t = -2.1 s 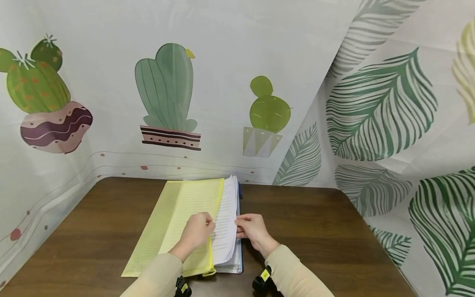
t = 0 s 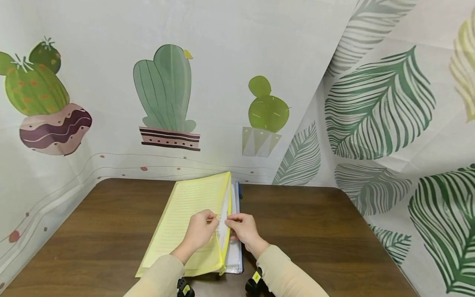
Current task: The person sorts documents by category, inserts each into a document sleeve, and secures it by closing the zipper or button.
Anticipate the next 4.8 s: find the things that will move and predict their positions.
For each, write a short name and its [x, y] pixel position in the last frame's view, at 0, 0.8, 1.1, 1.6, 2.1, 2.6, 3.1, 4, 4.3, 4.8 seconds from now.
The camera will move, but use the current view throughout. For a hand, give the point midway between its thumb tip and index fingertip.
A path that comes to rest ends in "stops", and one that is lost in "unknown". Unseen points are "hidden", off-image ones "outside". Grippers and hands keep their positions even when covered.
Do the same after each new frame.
yellow mesh zipper document sleeve: [189, 220] [188, 220] [186, 220] [186, 220] [186, 220] [186, 219] [188, 222] [199, 227] [202, 227] [207, 227]
left hand: [218, 220] [217, 220] [216, 218] [216, 216] [217, 215] [218, 217] [220, 221] [232, 231] [237, 230] [246, 243]
right hand: [226, 220] [227, 218] [228, 224] [221, 254] [222, 263] [226, 261] [229, 265] [243, 275] [250, 274] [255, 278]

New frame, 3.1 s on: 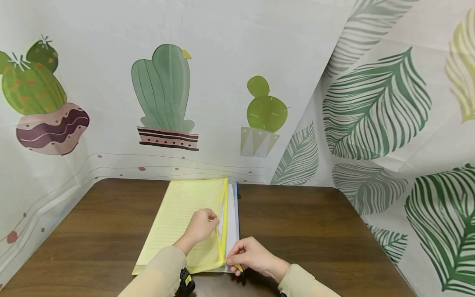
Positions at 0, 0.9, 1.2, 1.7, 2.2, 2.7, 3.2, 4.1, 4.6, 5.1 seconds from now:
yellow mesh zipper document sleeve: [186, 222] [197, 227] [201, 227] [205, 227] stops
left hand: [218, 221] [231, 230] [235, 229] [244, 242] [243, 256] stops
right hand: [227, 265] [242, 275] [248, 274] [253, 277] [252, 278] [252, 278] [251, 277] [249, 275] [251, 269] [251, 265]

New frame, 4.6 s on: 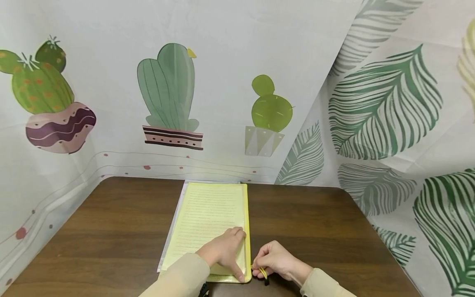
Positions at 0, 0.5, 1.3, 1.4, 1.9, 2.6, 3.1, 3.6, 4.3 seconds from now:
right hand: [255, 269] [254, 265] [255, 260] [255, 260] [254, 257] [254, 255] [254, 253] [253, 250] [253, 248]

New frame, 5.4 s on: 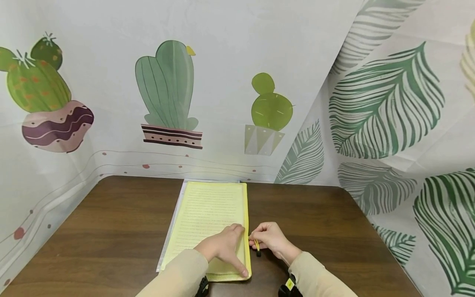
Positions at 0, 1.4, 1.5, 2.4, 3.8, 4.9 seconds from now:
right hand: [252, 238] [251, 230] [251, 229] [251, 224] [250, 216] [250, 211]

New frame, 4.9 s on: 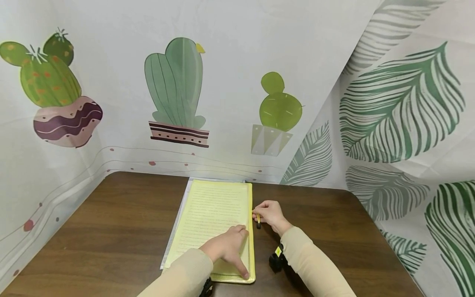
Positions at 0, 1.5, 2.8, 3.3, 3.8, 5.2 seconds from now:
right hand: [255, 211] [254, 204] [255, 198] [254, 196] [254, 195] [254, 188]

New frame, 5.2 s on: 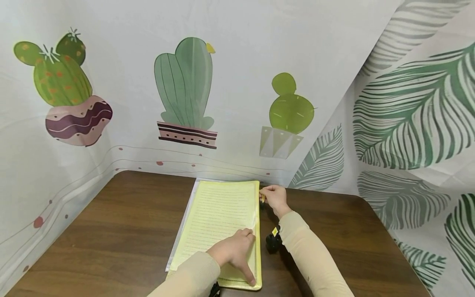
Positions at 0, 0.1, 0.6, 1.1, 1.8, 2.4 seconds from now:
right hand: [262, 190] [262, 189] [261, 186] [262, 181] [262, 178] [265, 194]

